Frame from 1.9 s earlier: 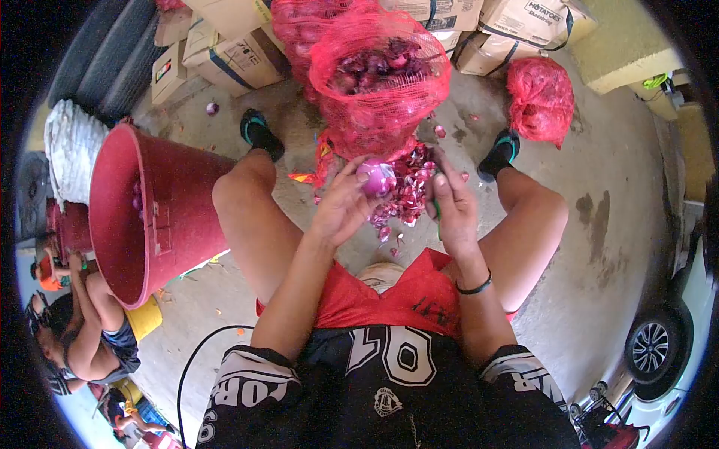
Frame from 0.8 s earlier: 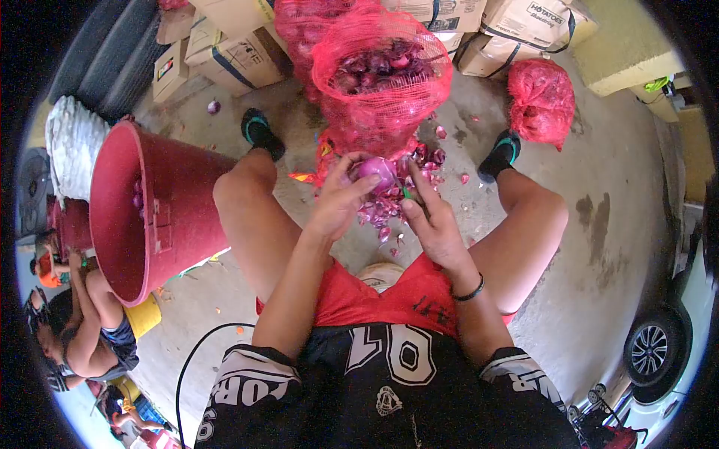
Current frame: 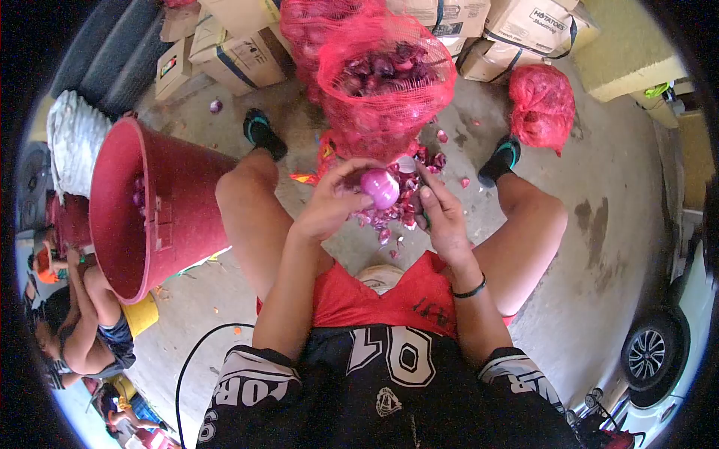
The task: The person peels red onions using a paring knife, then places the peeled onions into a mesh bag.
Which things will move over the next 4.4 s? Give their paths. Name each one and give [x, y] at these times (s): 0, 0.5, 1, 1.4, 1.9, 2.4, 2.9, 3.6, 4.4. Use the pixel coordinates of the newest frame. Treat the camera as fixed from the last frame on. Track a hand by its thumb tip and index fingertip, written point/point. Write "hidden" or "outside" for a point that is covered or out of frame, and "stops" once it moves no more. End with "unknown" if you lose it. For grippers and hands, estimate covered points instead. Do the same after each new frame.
green-handled paring knife: [422, 204] [435, 178] [412, 197] [411, 194] [416, 180] [409, 186] [411, 188] [419, 198] [449, 189]
red onion: [380, 187] [159, 120] hidden hidden hidden hidden hidden hidden hidden
red onion: hidden hidden hidden hidden [382, 53] [379, 167] [386, 176] [390, 165] [384, 171]
left hand: [372, 201]/[376, 161] [138, 141]/[146, 116] [407, 77]/[410, 64] [406, 117]/[419, 99] [394, 72]/[381, 37] [381, 184]/[373, 144] [383, 192]/[374, 153] [376, 174]/[378, 148] [372, 181]/[372, 147]
right hand: [422, 190]/[416, 165] [431, 191]/[429, 165] [407, 207]/[412, 198] [406, 206]/[412, 196] [414, 188]/[415, 165] [405, 200]/[410, 171] [406, 198]/[410, 169] [423, 190]/[407, 172] [447, 166]/[444, 155]

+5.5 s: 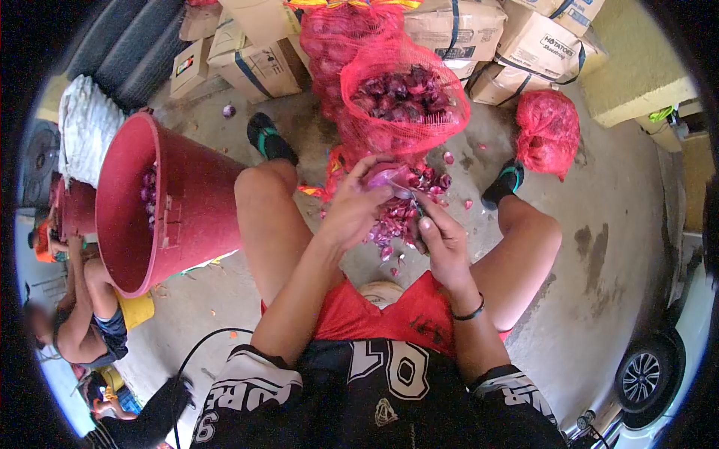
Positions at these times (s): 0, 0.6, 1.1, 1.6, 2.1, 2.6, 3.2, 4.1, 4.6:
green-handled paring knife: [417, 208] [488, 213] [414, 214] [429, 212] [432, 216] [424, 212] [424, 222] [427, 207] [432, 220]
red onion: [385, 182] [382, 192] [388, 200] [392, 203] [389, 193] [397, 198] stops
left hand: [388, 191]/[388, 158] [373, 188]/[377, 163] [386, 184]/[389, 181] [391, 197]/[391, 183] [392, 201]/[384, 171] [401, 205]/[394, 173] [403, 221]/[399, 168] [399, 225]/[401, 175] [406, 219]/[402, 177]
right hand: [425, 217]/[419, 189] [499, 193]/[499, 175] [409, 223]/[437, 175] [426, 221]/[441, 185] [428, 227]/[440, 190] [425, 223]/[426, 195] [422, 236]/[429, 190] [430, 213]/[427, 192] [436, 219]/[426, 195]

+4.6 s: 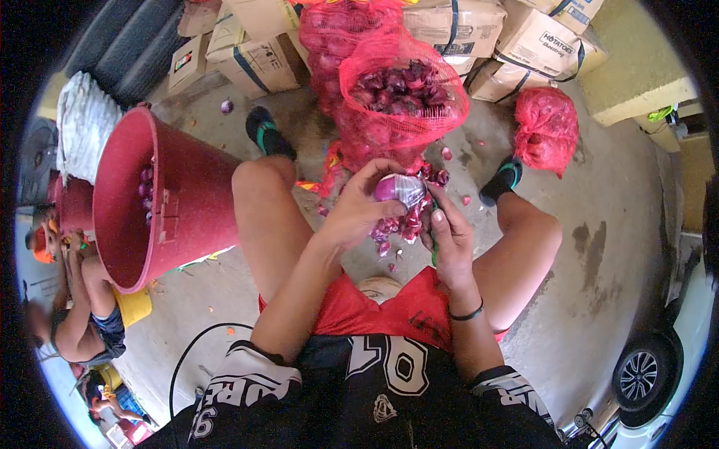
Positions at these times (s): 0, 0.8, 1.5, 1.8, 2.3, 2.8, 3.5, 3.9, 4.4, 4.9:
green-handled paring knife: [431, 213] [414, 213] [435, 208] [478, 194] [425, 208] [415, 210] [416, 209] [418, 206] [402, 205] [406, 207]
red onion: [394, 193] [390, 189] [387, 185] [387, 193] [310, 146] hidden hidden hidden hidden hidden
red onion: hidden hidden hidden hidden hidden hidden [417, 75] [362, 171] [382, 185] [380, 196]
left hand: [405, 212]/[401, 170] [407, 211]/[390, 167] [403, 209]/[397, 157] [388, 206]/[389, 164] [289, 136]/[305, 128] [387, 74]/[388, 63] [417, 92]/[411, 56] [364, 191]/[356, 143] [389, 210]/[377, 162] [381, 205]/[385, 178]
right hand: [435, 213]/[425, 189] [414, 220]/[421, 183] [436, 211]/[432, 182] [485, 196]/[483, 166] [423, 216]/[428, 193] [413, 221]/[417, 200] [415, 219]/[417, 199] [414, 218]/[414, 192] [399, 215]/[409, 174] [403, 216]/[405, 187]

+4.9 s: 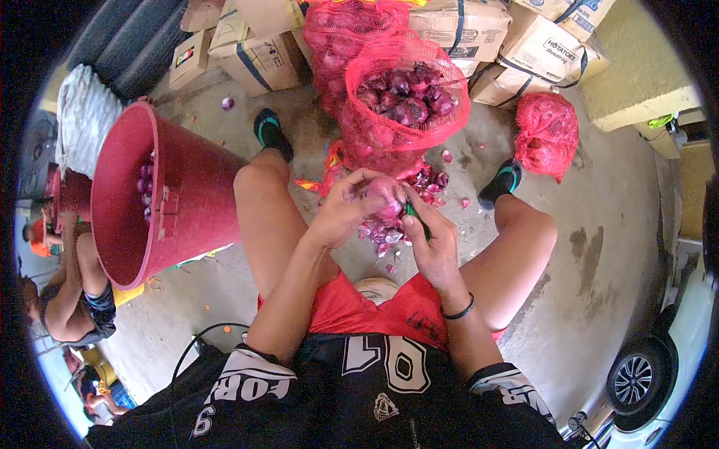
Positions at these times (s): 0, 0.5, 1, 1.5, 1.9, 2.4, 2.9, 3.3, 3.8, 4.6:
green-handled paring knife: [409, 210] [417, 214] [445, 209] [435, 203] [464, 192] [402, 204] [422, 198] [422, 209] [452, 210] [469, 195]
red onion: [383, 199] [392, 189] [390, 202] [395, 206] [395, 209] [381, 179] [385, 184] [376, 184] [391, 206] [397, 219]
left hand: [385, 207]/[388, 180] [386, 201]/[388, 165] [383, 218]/[393, 176] [394, 223]/[398, 183] [389, 225]/[394, 186] [382, 189]/[370, 168] [386, 193]/[372, 165] [377, 186]/[375, 156] [384, 203]/[398, 182] [383, 217]/[404, 187]
right hand: [406, 219]/[409, 190] [426, 209]/[409, 189] [453, 195]/[442, 174] [417, 205]/[419, 194] [447, 191]/[446, 193] [398, 214]/[413, 178] [421, 202]/[424, 175] [427, 209]/[422, 181] [458, 194]/[459, 171] [451, 188]/[450, 197]

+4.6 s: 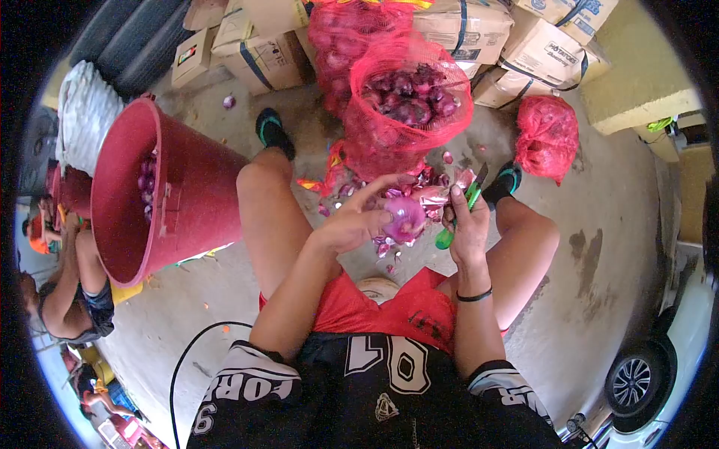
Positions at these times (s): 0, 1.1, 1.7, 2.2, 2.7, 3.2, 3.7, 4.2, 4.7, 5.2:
green-handled paring knife: [472, 195] [409, 201] [426, 206] [421, 211] [425, 208] [439, 209] [461, 206] [463, 199] [461, 202] [437, 207]
red onion: [402, 218] [388, 186] [391, 186] [394, 188] [394, 187] [386, 181] [387, 184] [399, 198] [262, 122] hidden
left hand: [389, 215]/[408, 186] [399, 201]/[382, 168] [387, 195]/[389, 162] [395, 200]/[389, 166] [401, 209]/[391, 174] [376, 183]/[380, 158] [372, 178]/[385, 166] [391, 185]/[397, 178] [236, 122]/[254, 114] [423, 95]/[416, 85]
right hand: [455, 188]/[453, 196] [409, 209]/[420, 178] [426, 208]/[427, 184] [423, 216]/[422, 187] [425, 209]/[420, 186] [449, 200]/[439, 177] [473, 200]/[465, 174] [443, 191]/[445, 191] [444, 201]/[444, 198] [418, 211]/[424, 213]

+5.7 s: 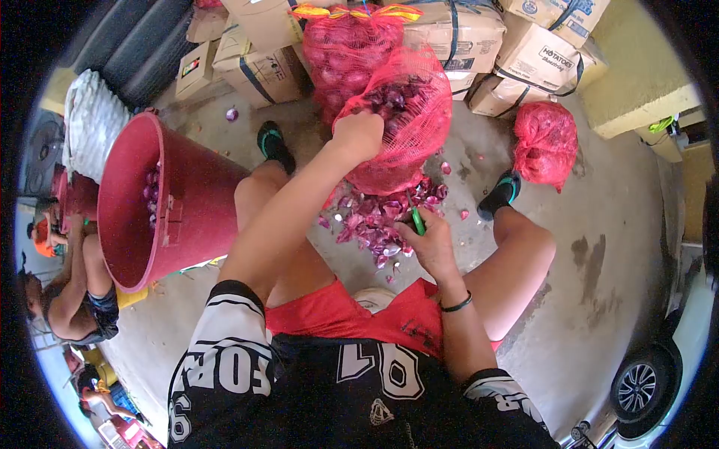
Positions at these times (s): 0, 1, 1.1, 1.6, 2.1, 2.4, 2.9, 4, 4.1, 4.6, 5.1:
green-handled paring knife: [417, 218] [415, 219] [413, 214] [406, 219] [401, 222] [403, 221] [411, 214] [439, 219] [442, 216] [413, 211] [404, 211]
red onion: hidden [366, 129] [362, 125] [375, 190] [381, 201] [381, 204] [389, 204] [382, 208] [382, 204] [378, 191] [385, 196]
left hand: [374, 137]/[368, 133] [370, 148]/[355, 118] [364, 144]/[350, 111] [380, 214]/[366, 158] [383, 229]/[377, 175] [378, 221]/[380, 183] [392, 223]/[386, 186] [373, 221]/[380, 182] [374, 215]/[377, 177] [382, 206]/[366, 177] [392, 213]/[375, 184]
right hand: [399, 225]/[408, 223] [399, 220]/[406, 214] [401, 217]/[406, 202] [404, 230]/[413, 199] [396, 231]/[410, 191] [398, 230]/[404, 196] [407, 220]/[411, 196] [450, 204]/[433, 193] [453, 202]/[439, 192] [411, 216]/[421, 191] [402, 219]/[414, 185]

